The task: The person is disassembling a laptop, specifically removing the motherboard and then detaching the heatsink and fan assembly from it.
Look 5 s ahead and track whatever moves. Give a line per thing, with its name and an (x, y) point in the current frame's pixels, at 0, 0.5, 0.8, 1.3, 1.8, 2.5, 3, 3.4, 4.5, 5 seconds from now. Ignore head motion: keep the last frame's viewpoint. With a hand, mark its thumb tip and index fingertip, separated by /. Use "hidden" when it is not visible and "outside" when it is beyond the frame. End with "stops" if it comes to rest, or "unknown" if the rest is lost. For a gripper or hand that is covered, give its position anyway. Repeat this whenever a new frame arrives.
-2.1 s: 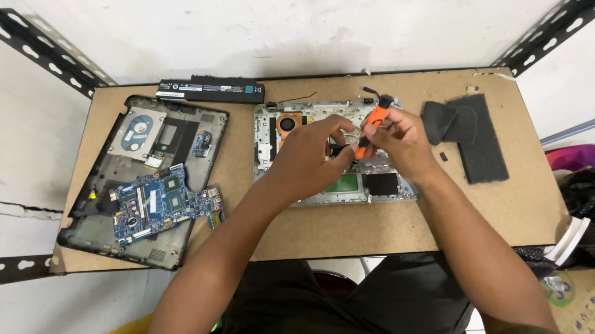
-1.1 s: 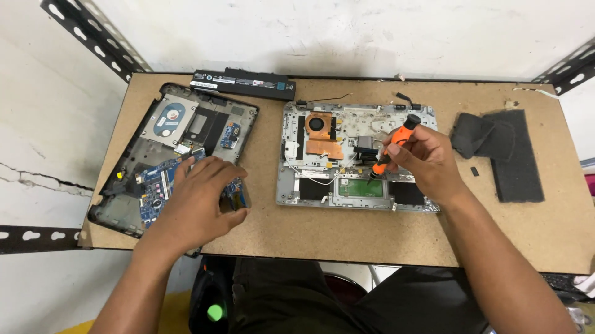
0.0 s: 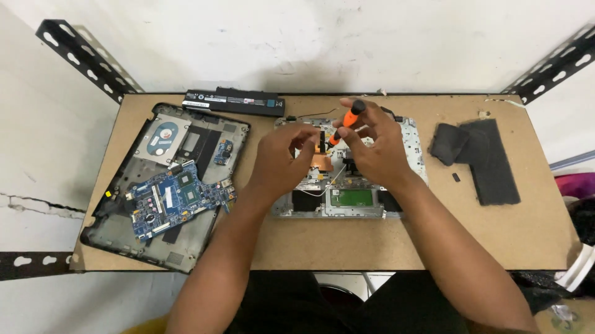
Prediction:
orange and black screwdriver: (345, 125) (358, 123) (369, 125) (414, 112) (391, 122) (388, 135) (377, 145) stops
copper heatsink and fan assembly: (317, 153) (311, 149) (315, 152) (315, 149) (308, 144) (304, 142) (300, 134) (304, 135) (321, 126) (330, 130)
crumpled dark foam cloth: (456, 145) (456, 145) (456, 145) (456, 145) (456, 145) (456, 145) (456, 145) (447, 139) (341, 140) (351, 147)
left hand: (314, 141)/(321, 131) (306, 162)/(309, 132) (316, 175)/(324, 132) (315, 168)/(323, 127) (316, 153)/(311, 116) (302, 137)/(298, 116) (301, 127)/(290, 108) (306, 128)/(295, 113) (330, 150)/(324, 116) (331, 149)/(336, 122)
right hand: (339, 126)/(343, 101) (357, 120)/(366, 103) (364, 122)/(373, 106) (408, 100)/(413, 84) (387, 133)/(386, 106) (383, 148)/(384, 120) (446, 123)/(460, 108) (444, 147)/(457, 123) (335, 140)/(339, 128) (333, 139)/(336, 133)

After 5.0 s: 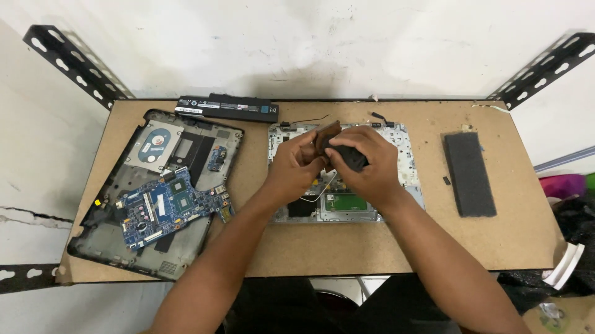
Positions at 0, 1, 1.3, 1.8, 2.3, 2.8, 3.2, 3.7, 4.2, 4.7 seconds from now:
copper heatsink and fan assembly: (325, 138) (328, 140) (328, 140) (325, 145) (328, 150) (339, 157) (335, 154) (315, 142) (313, 148) (317, 148)
crumpled dark foam cloth: (350, 156) (351, 158) (349, 161) (369, 137) (357, 142) (370, 148) (390, 141) (370, 139) (348, 147) (354, 150)
left hand: (326, 157)/(331, 130) (325, 156)/(334, 125) (327, 154)/(335, 124) (313, 150)/(314, 124) (318, 152)/(320, 130) (332, 163)/(332, 131) (328, 156)/(324, 127) (314, 151)/(300, 136) (318, 154)/(306, 135) (323, 159)/(317, 126)
right hand: (329, 147)/(331, 141) (331, 143)/(332, 143) (331, 145)/(331, 144) (358, 128)/(366, 123) (351, 130)/(358, 130) (354, 136)/(356, 141) (376, 134)/(380, 131) (359, 133)/(364, 131) (343, 140)/(332, 136) (347, 144)/(337, 140)

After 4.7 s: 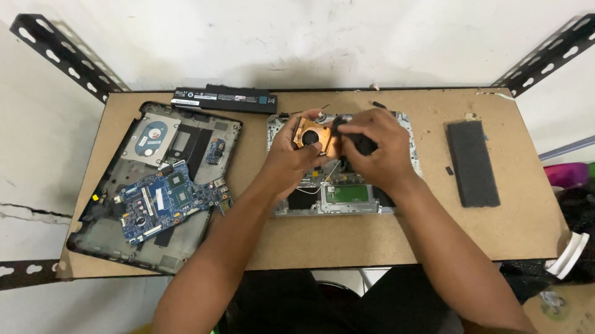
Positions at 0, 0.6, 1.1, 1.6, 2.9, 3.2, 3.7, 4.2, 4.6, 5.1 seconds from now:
crumpled dark foam cloth: (356, 138) (344, 152) (345, 152) (367, 124) (353, 137) (352, 133) (355, 129) (355, 129) (351, 134) (350, 133)
left hand: (323, 149)/(317, 115) (323, 146)/(318, 108) (321, 143)/(318, 103) (314, 143)/(309, 105) (309, 120)/(320, 115) (308, 122)/(327, 118) (307, 121)/(324, 118) (304, 120)/(322, 116) (293, 115)/(311, 110) (302, 116)/(316, 108)
right hand: (348, 133)/(338, 129) (330, 148)/(325, 144) (333, 148)/(324, 143) (359, 125)/(372, 101) (343, 132)/(348, 122) (339, 126)/(347, 123) (344, 122)/(351, 124) (346, 121)/(352, 125) (344, 127)/(353, 131) (337, 135)/(353, 132)

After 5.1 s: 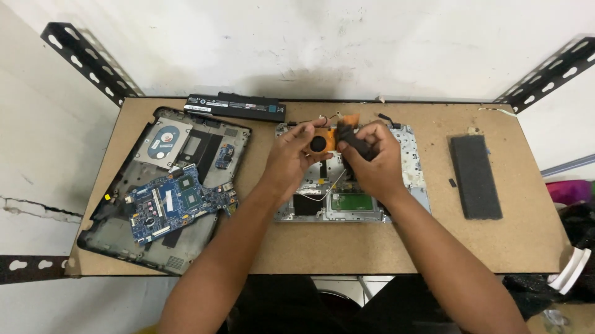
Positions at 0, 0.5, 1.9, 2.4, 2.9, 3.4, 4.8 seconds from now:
copper heatsink and fan assembly: (327, 139) (340, 139) (335, 137) (335, 142) (327, 134) (327, 133) (327, 141)
crumpled dark foam cloth: (355, 143) (374, 131) (354, 145) (360, 143) (371, 134) (374, 134) (351, 144)
left hand: (310, 125)/(323, 118) (335, 152)/(339, 142) (329, 147)/(331, 137) (334, 149)/(334, 138) (327, 141)/(327, 137) (324, 141)/(326, 139) (326, 138)/(336, 136)
right hand: (343, 144)/(359, 141) (368, 126)/(380, 130) (347, 144)/(357, 140) (353, 141)/(363, 139) (371, 132)/(372, 125) (379, 139)/(366, 130) (341, 141)/(344, 127)

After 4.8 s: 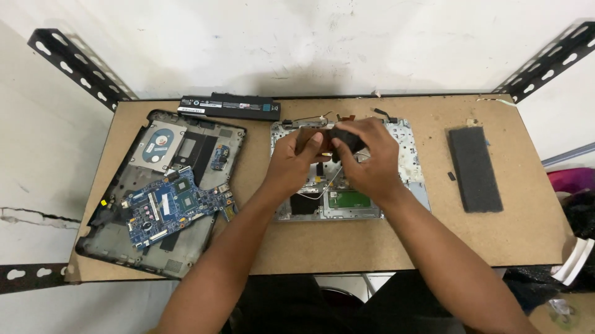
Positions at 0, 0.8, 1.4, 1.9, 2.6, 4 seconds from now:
crumpled dark foam cloth: (345, 141) (343, 154) (341, 151) (341, 152) (366, 130) (351, 141)
left hand: (319, 135)/(330, 133) (314, 132)/(324, 135) (303, 125)/(323, 132) (302, 125)/(322, 132) (309, 126)/(327, 136) (308, 126)/(329, 133)
right hand: (334, 138)/(337, 124) (327, 153)/(332, 145) (326, 151)/(333, 138) (324, 152)/(330, 136) (350, 127)/(359, 115) (337, 143)/(339, 130)

